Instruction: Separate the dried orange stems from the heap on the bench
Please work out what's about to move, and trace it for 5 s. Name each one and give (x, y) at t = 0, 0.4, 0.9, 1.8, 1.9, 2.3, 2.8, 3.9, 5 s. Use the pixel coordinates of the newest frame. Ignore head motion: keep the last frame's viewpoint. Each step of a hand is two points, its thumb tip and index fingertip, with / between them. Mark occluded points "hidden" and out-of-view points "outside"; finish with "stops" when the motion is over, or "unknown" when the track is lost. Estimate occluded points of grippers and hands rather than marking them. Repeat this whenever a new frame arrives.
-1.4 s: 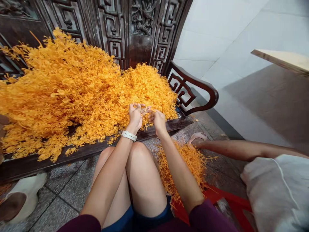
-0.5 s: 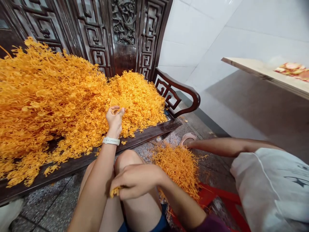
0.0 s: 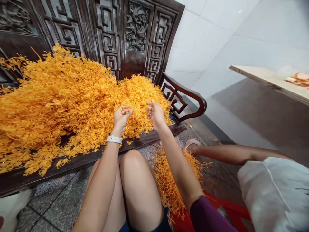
branched dried orange stem: (127, 111) (128, 113) (121, 116) (132, 114) (131, 114) (133, 112) (136, 112) (113, 108) (120, 106)
left hand: (134, 111)/(129, 108) (129, 104)/(129, 109) (115, 101)/(122, 105) (134, 107)/(131, 100) (135, 107)/(131, 101) (139, 110)/(137, 104) (137, 111)/(136, 102) (111, 105)/(117, 106) (120, 105)/(125, 104)
right hand: (151, 99)/(146, 104) (141, 114)/(144, 117) (134, 133)/(135, 130) (146, 123)/(138, 125) (146, 123)/(137, 125) (147, 121)/(145, 122) (140, 124)/(144, 124) (208, 125)/(202, 137) (135, 129)/(131, 133)

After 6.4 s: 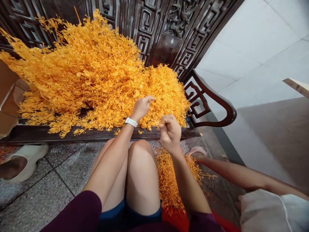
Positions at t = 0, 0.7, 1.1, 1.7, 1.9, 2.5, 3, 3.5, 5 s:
branched dried orange stem: (151, 101) (142, 102) (152, 106) (137, 99) (137, 103) (156, 109) (139, 96) (145, 104) (143, 99)
left hand: (155, 96)/(156, 100) (145, 87)/(148, 88) (161, 98)/(161, 101) (138, 87)/(141, 87) (137, 86)/(141, 86) (163, 101)/(163, 100) (144, 93)/(144, 92) (144, 93)/(145, 92) (146, 93)/(146, 95)
right hand: (159, 123)/(159, 128) (175, 112)/(173, 107) (159, 101)/(157, 104) (150, 205)/(157, 206) (173, 112)/(165, 112) (161, 114)/(158, 117) (125, 204)/(129, 206) (170, 106)/(162, 107) (134, 208)/(134, 209)

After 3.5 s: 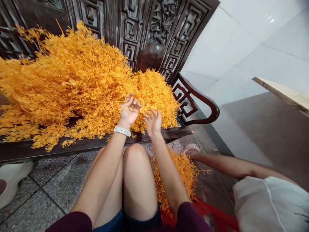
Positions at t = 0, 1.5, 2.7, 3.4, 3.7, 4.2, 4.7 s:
branched dried orange stem: (134, 108) (132, 103) (145, 121) (149, 123) (145, 121) (127, 109) (131, 112)
left hand: (133, 97)/(133, 96) (135, 97)/(135, 99) (151, 112)/(150, 113) (155, 117)/(153, 124) (149, 112)/(148, 118) (130, 97)/(129, 102) (140, 103)/(136, 109)
right hand: (159, 108)/(152, 109) (130, 216)/(130, 217) (160, 98)/(157, 108) (158, 101)/(156, 109) (154, 104)/(156, 114) (130, 133)/(138, 144) unknown

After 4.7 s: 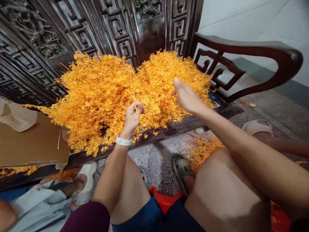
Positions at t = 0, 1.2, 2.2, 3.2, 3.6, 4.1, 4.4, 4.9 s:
branched dried orange stem: (138, 113) (153, 123) (139, 130) (137, 115) outside hidden hidden hidden
left hand: (143, 102)/(144, 109) (158, 108)/(157, 111) (137, 110)/(136, 118) (138, 103)/(136, 102) (157, 118)/(160, 113) (156, 138)/(153, 136) (164, 135)/(162, 134) (164, 127)/(167, 129)

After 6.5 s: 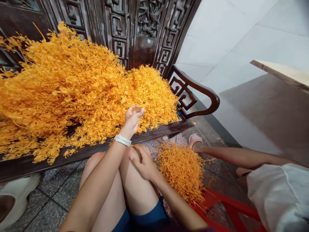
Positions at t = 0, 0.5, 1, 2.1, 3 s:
left hand: (143, 110)/(138, 107) (140, 112)/(133, 109) (151, 124)/(146, 121) (150, 117)/(146, 108) (125, 97)/(125, 92)
right hand: (130, 158)/(132, 147) (130, 157)/(131, 146) (154, 127)/(153, 126) (150, 112)/(151, 113) (124, 78)/(126, 79)

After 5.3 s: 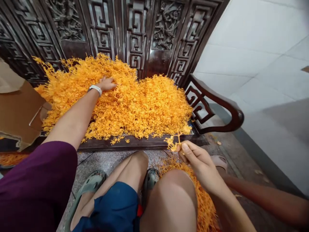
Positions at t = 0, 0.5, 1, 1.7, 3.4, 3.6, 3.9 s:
small dried orange flower sprig: (174, 142) (161, 147) (148, 147) (126, 120) (126, 123) (125, 126) (130, 133)
left hand: (118, 85)/(115, 82) (134, 93)/(133, 94) (154, 141)/(147, 145) (128, 116)/(131, 121) (130, 124)/(129, 129) (129, 123)/(129, 125) (131, 127)/(129, 127)
right hand: (183, 145)/(181, 157) (163, 142)/(159, 145) (150, 152)/(150, 155) (147, 130)/(146, 128) outside (121, 155)/(121, 164) (136, 142)/(138, 139)

